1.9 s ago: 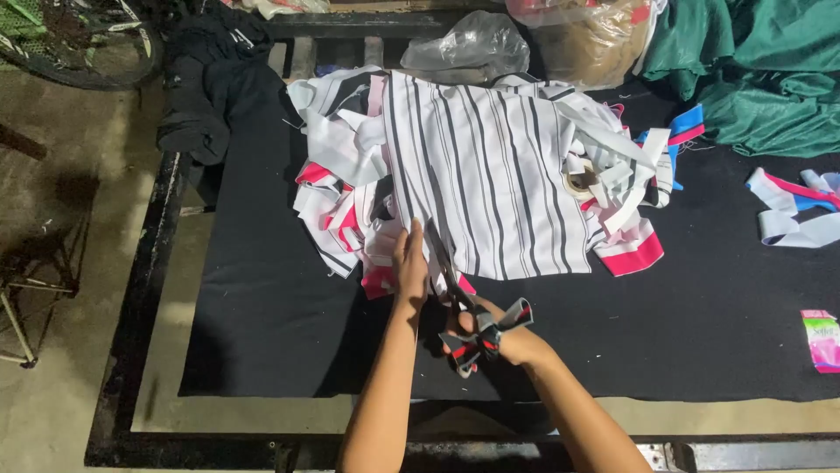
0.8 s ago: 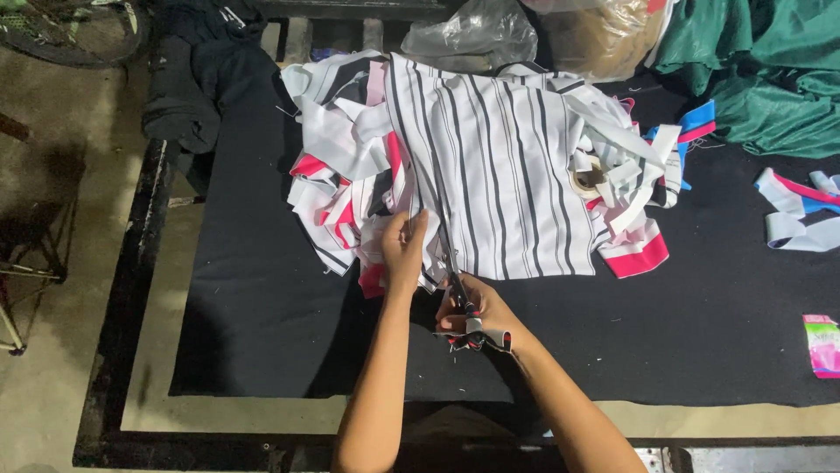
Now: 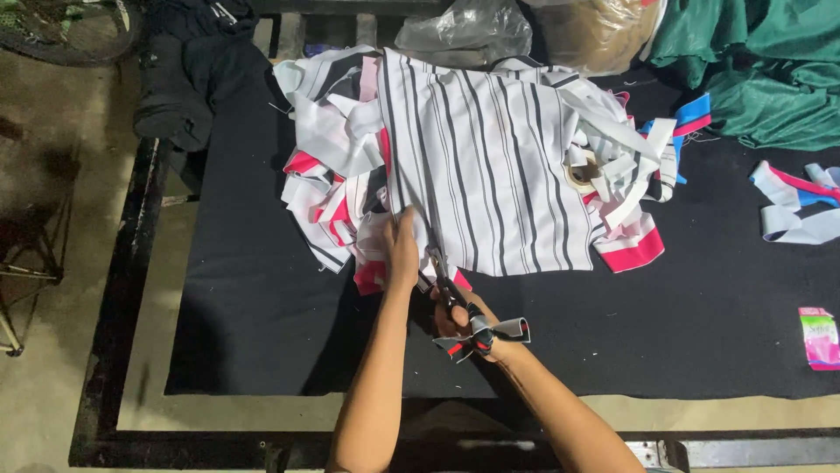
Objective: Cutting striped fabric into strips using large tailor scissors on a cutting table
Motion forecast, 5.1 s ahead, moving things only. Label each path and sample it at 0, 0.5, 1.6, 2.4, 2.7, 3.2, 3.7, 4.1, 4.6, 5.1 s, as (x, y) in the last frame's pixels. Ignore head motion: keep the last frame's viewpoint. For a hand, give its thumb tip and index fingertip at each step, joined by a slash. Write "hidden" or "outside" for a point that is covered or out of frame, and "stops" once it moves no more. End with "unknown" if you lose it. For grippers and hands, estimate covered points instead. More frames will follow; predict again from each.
left hand: (414, 209)/(402, 214) (413, 209)/(421, 212) (415, 217)/(423, 214) (415, 218)/(414, 207) stops
right hand: (450, 303)/(435, 323) (439, 301)/(429, 291) (438, 301)/(428, 296) (438, 308)/(438, 302) (438, 306)/(438, 301) (443, 310)/(437, 303) (440, 307)/(439, 301) (438, 311)/(441, 307) stops

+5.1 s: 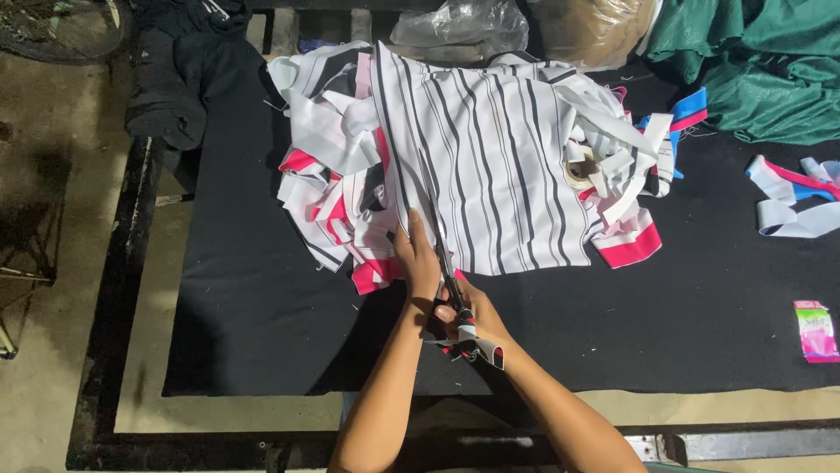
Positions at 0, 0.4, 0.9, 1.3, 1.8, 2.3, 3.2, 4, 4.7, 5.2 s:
large tailor scissors with cloth-wrapped handles: (445, 260) (444, 260) (444, 259) (444, 260) (483, 301) (613, 229) (625, 218) (630, 227) stops
white fabric with black stripes: (479, 163) (478, 163) (478, 162) (478, 162) (477, 164) (474, 169) (476, 167) (475, 181) (533, 62) (466, 125)
left hand: (414, 222)/(413, 210) (414, 221)/(411, 209) (412, 222)/(411, 209) (413, 224)/(412, 212) (396, 214)/(396, 201) (412, 220)/(407, 208) (440, 229)/(423, 219) (441, 239)/(422, 228) (442, 31)/outside (448, 217)/(427, 201)
right hand: (434, 309)/(439, 303) (435, 307)/(440, 304) (422, 306)/(431, 300) (431, 307)/(434, 303) (487, 377)/(482, 341) (585, 286)/(614, 259) (601, 267)/(642, 235) (579, 276)/(585, 260) (773, 58)/(756, 42) (581, 239)/(588, 204)

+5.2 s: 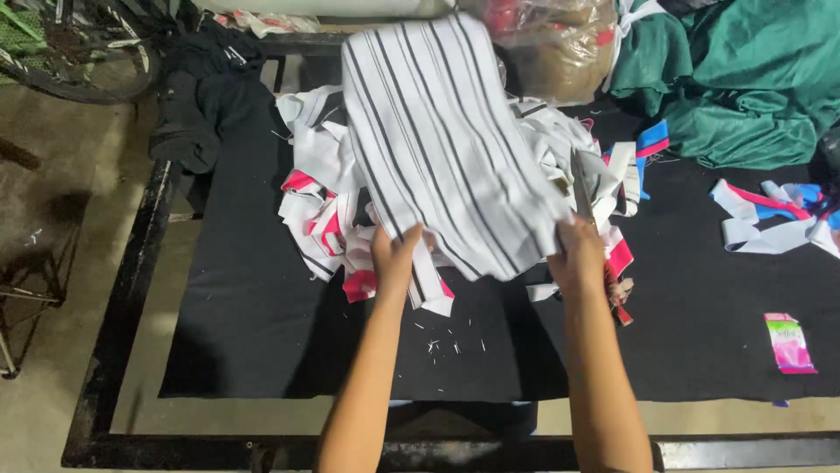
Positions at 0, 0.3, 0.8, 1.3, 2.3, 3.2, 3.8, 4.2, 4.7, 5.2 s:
large tailor scissors with cloth-wrapped handles: (588, 226) (588, 226) (584, 225) (581, 222) (576, 243) (542, 238) (460, 247) (453, 247) (457, 250) (460, 257)
white fabric with black stripes: (444, 147) (450, 184) stops
left hand: (427, 226)/(409, 213) (412, 235)/(398, 234) (407, 232)/(390, 236) (397, 214)/(372, 237) (400, 223)/(377, 225) (401, 231)/(388, 226) (394, 220)/(378, 227) (390, 224)/(378, 231) (389, 214)/(382, 223) (386, 217)/(374, 230)
right hand: (553, 250)/(557, 218) (549, 253)/(568, 240) (569, 282)/(590, 251) (562, 283)/(584, 248) (580, 272)/(593, 250) (550, 263)/(536, 250) (477, 294)/(463, 273) (473, 298)/(456, 288) (471, 299)/(458, 284) (481, 305)/(463, 293)

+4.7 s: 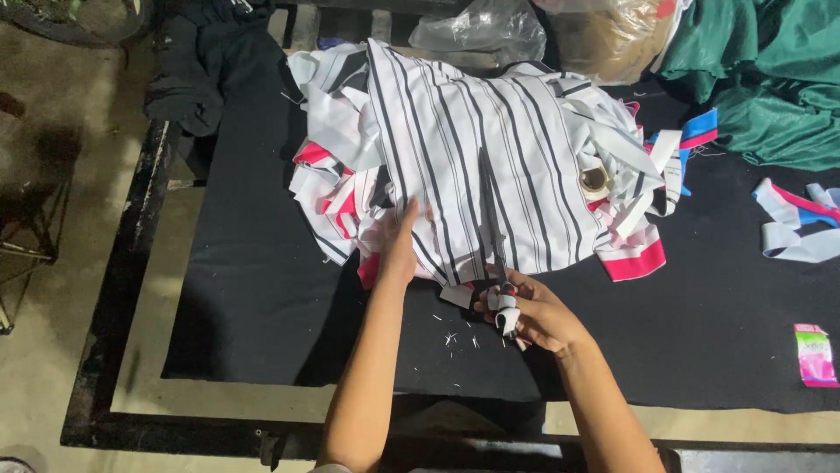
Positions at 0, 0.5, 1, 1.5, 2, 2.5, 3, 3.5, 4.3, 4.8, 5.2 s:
large tailor scissors with cloth-wrapped handles: (496, 246) (499, 255) (479, 278) (478, 276) (462, 258) (459, 258) (464, 253) (457, 258) (456, 259) stops
left hand: (417, 198)/(405, 205) (414, 200)/(395, 211) (403, 207)/(401, 202) (408, 204)/(406, 204) (417, 216)/(420, 207) (422, 198)/(399, 212) (423, 203)/(416, 198) (428, 200)/(409, 200) (426, 205)/(419, 195) (422, 207)/(402, 207) (424, 201)/(400, 207)
right hand: (502, 297)/(486, 278) (514, 304)/(491, 288) (506, 326)/(474, 320) (501, 310)/(475, 312) (476, 300)/(455, 281) (473, 311)/(455, 292) (472, 299)/(456, 285) (469, 307)/(453, 295) (470, 305)/(452, 292) (464, 306)/(449, 297) (464, 310)/(450, 302)

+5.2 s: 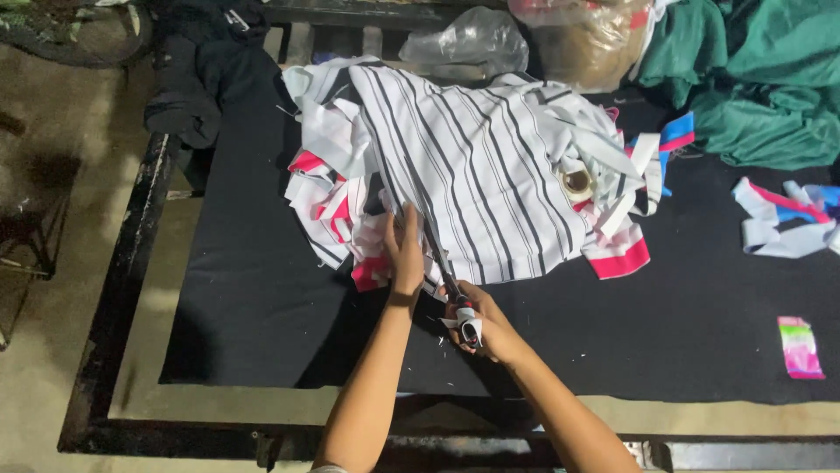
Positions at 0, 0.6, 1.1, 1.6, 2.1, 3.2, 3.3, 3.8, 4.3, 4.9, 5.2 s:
right hand: (454, 306)/(441, 299) (450, 309)/(442, 306) (445, 314)/(438, 313) (446, 317)/(441, 316) (451, 318)/(442, 314) (440, 317)/(438, 318) stops

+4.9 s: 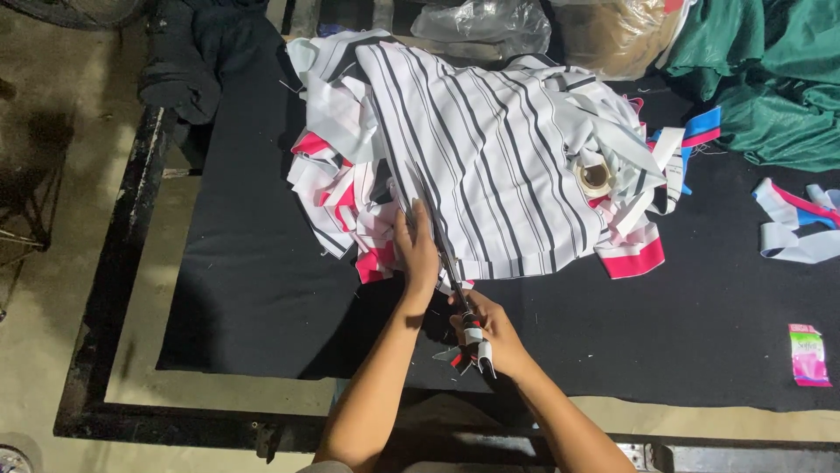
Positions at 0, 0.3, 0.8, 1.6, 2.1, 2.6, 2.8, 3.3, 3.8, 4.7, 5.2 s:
large tailor scissors with cloth-wrapped handles: (451, 272) (451, 272) (456, 272) (619, 241) (623, 240) stops
white fabric with black stripes: (478, 164) (477, 164) (478, 164) (480, 166) (479, 168) (479, 168) (479, 170) (507, 203) (521, 95) (490, 166) (492, 169)
left hand: (417, 208)/(408, 209) (417, 205)/(404, 208) (417, 207)/(404, 209) (429, 207)/(422, 205) (443, 219)/(423, 237) (452, 224)/(438, 211) (439, 229)/(421, 213) (452, 162)/(409, 127) (471, 107)/(393, 56) (444, 229)/(431, 222) (453, 268)/(458, 261)
right hand: (450, 319)/(445, 313) (451, 319)/(446, 313) (465, 323)/(453, 312) (609, 308)/(625, 263) (620, 296)/(638, 254) (577, 244)/(585, 235) (593, 276)/(595, 273) (607, 164)/(593, 164) (671, 149)/(673, 145) (592, 242)/(609, 241) (604, 243)/(614, 243)

